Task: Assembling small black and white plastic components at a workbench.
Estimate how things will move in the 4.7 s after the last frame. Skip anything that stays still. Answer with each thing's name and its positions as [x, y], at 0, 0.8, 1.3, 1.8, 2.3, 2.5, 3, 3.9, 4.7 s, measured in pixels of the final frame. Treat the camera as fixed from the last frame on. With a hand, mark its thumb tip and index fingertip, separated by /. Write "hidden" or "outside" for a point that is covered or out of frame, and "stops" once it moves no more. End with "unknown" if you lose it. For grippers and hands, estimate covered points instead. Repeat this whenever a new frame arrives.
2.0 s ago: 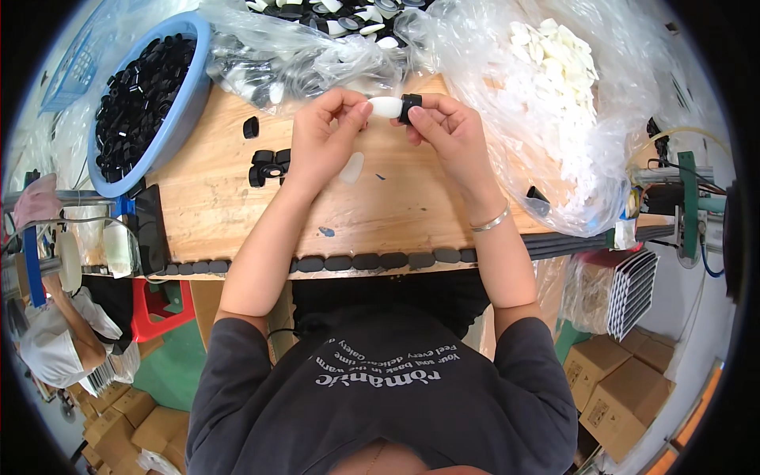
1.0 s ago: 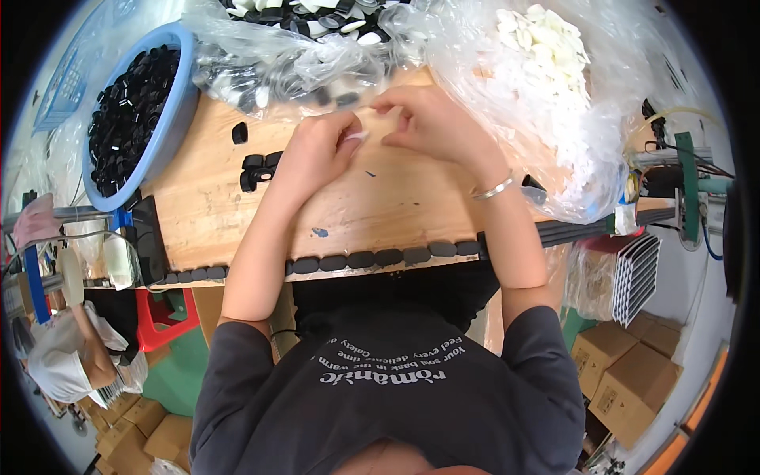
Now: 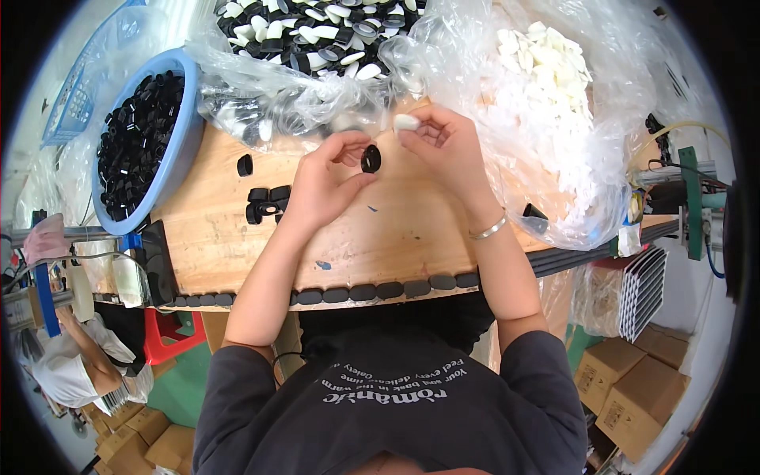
white oval plastic piece: [406, 122] [380, 141] [378, 137] [383, 147] [382, 149] [385, 142] [389, 148] [387, 146] [374, 141]
black oval plastic cap: [370, 158] [359, 143] [360, 143] [369, 150] [363, 146] [367, 150] [372, 149] [372, 139] [370, 139]
left hand: [369, 180]/[364, 143] [365, 159]/[351, 123] [365, 155]/[353, 123] [368, 159]/[366, 131] [364, 157]/[360, 129] [366, 159]/[363, 131] [372, 163]/[370, 131] [358, 145]/[357, 140] [360, 147]/[362, 134]
right hand: [399, 140]/[398, 131] [375, 151]/[374, 143] [378, 147]/[375, 138] [379, 151]/[380, 151] [378, 153]/[376, 148] [380, 149]/[379, 142] [386, 147]/[385, 141] [376, 147]/[371, 135] [372, 155]/[386, 131]

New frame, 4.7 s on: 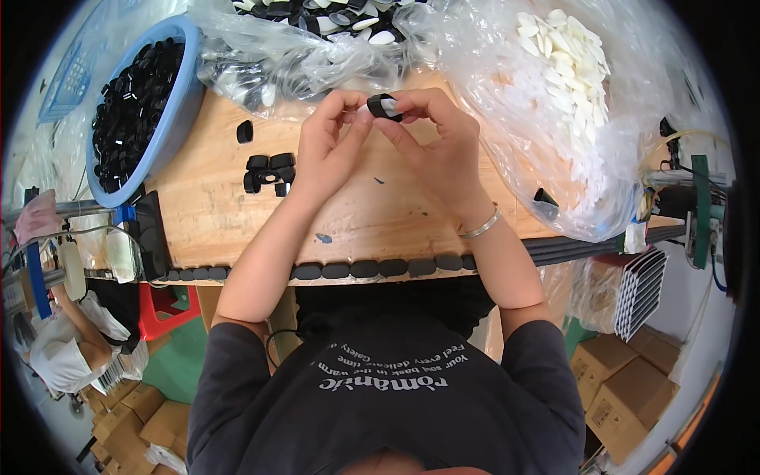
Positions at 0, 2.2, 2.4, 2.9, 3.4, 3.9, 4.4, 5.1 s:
white oval plastic piece: [387, 107] [374, 123] [376, 117] [373, 128] [374, 122] [379, 114] [370, 113] [337, 103]
black oval plastic cap: [381, 107] [374, 124] [376, 120] [375, 128] [376, 122] [379, 114] [371, 113] [338, 101]
left hand: [370, 115]/[373, 102] [364, 132]/[368, 118] [367, 134]/[373, 120] [356, 133]/[364, 121] [367, 131]/[373, 118] [376, 135]/[371, 94] [364, 122]/[364, 87] [347, 119]/[333, 80]
right hand: [383, 123]/[400, 99] [381, 136]/[383, 124] [380, 135]/[385, 120] [385, 141]/[385, 128] [383, 134]/[389, 121] [389, 128]/[392, 119] [375, 132]/[381, 123] [604, 104]/[603, 102]

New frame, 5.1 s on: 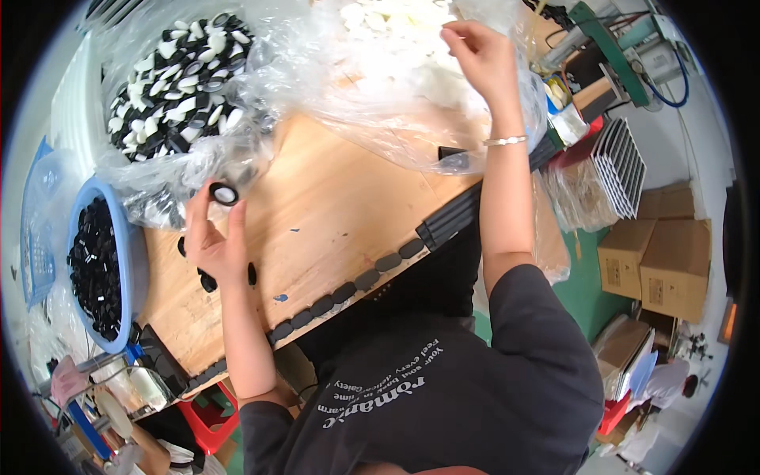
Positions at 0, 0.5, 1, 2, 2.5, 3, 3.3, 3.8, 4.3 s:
white oval plastic piece: [223, 195] [258, 199] [248, 201] [233, 207] [242, 204] [241, 203] [230, 206] stops
black oval plastic cap: [223, 194] [261, 195] [249, 201] [234, 205] [242, 204] [242, 204] [231, 205] stops
left hand: [239, 202]/[210, 182] [270, 205]/[250, 180] [265, 202]/[232, 186] [248, 208]/[216, 193] [257, 207]/[223, 191] [248, 209]/[221, 190] [246, 208]/[215, 194] [247, 203]/[210, 190] [247, 205]/[211, 189]
right hand: [442, 35]/[443, 32] [464, 107]/[466, 100] [361, 109]/[363, 95] [251, 217]/[240, 205] [252, 209]/[235, 194] [251, 208]/[246, 184] [252, 217]/[238, 206] [252, 231]/[221, 208] [255, 230]/[234, 211]

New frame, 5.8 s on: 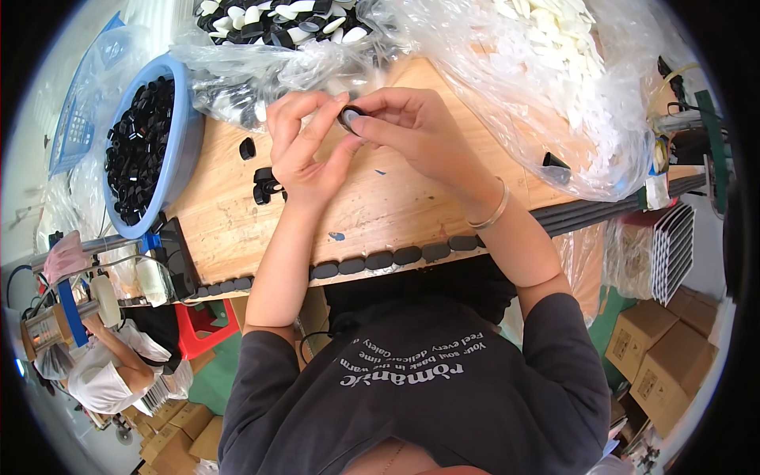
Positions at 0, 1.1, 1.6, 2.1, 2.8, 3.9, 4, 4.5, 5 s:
white oval plastic piece: [351, 119] [353, 116] [338, 103] [340, 106] hidden hidden [361, 102] [363, 117] hidden
black oval plastic cap: [351, 119] [353, 116] [340, 103] [341, 106] [363, 109] [373, 105] [386, 89] [386, 108] hidden
black oval plastic cap: [280, 198] [280, 198] [280, 198] [280, 198] [280, 198] [280, 198] [284, 199] [301, 204] [310, 203]
left hand: [359, 128]/[342, 95] [363, 126]/[349, 96] [349, 119]/[326, 85] [354, 124]/[330, 83] [364, 125]/[347, 93] [373, 127]/[361, 91] [370, 118]/[352, 88] [342, 110]/[341, 113] [266, 148]/[253, 137]
right hand: [353, 129]/[342, 113] [351, 117]/[347, 110] [510, 43]/[509, 39] [507, 67]/[503, 59] [351, 113]/[347, 83] [376, 107]/[370, 87] [385, 97]/[379, 80] [388, 103]/[384, 90] outside

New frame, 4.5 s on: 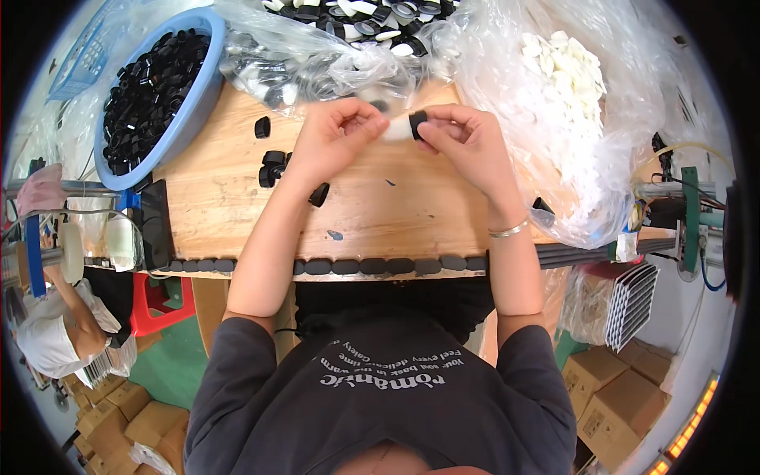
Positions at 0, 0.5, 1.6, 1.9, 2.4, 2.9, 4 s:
black oval plastic cap: [262, 127] [275, 123] [394, 137] [394, 128] [388, 116] [399, 119] [409, 120]
white oval plastic piece: hidden hidden hidden hidden [549, 67] [424, 123] [428, 125]
left hand: [380, 115]/[376, 117] [281, 131]/[271, 116] [388, 146]/[396, 126] [388, 140]/[406, 120] [386, 129]/[392, 103] [397, 130]/[394, 103] [393, 125]/[395, 124]
right hand: [424, 122]/[421, 108] [567, 57]/[569, 48] [560, 114]/[553, 108] [558, 109]/[558, 105] [556, 72]/[555, 62] [417, 127]/[416, 113] [406, 137]/[415, 115]

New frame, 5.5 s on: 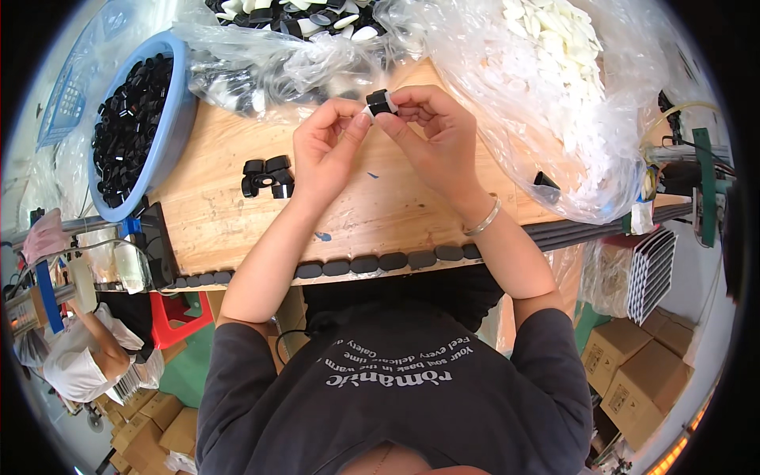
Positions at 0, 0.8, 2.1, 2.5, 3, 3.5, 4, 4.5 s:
black oval plastic cap: [379, 103] [374, 121] [372, 129] [369, 128] [370, 124] [369, 123] [375, 116] [371, 112]
white oval plastic piece: [388, 102] [381, 119] [371, 126] [368, 126] [368, 123] [367, 121] [373, 115] [371, 112]
left hand: [365, 119]/[367, 117] [362, 136]/[359, 132] [359, 131]/[365, 122] [361, 132]/[366, 120] [364, 133]/[365, 123] [367, 134]/[364, 122] [371, 136]/[368, 104] [363, 124]/[361, 96]
right hand: [381, 123]/[386, 98] [381, 134]/[384, 118] [380, 141]/[383, 130] [376, 144]/[381, 131] [378, 140]/[377, 128] [378, 136]/[378, 121] [380, 131]/[383, 121] [374, 129]/[379, 119]

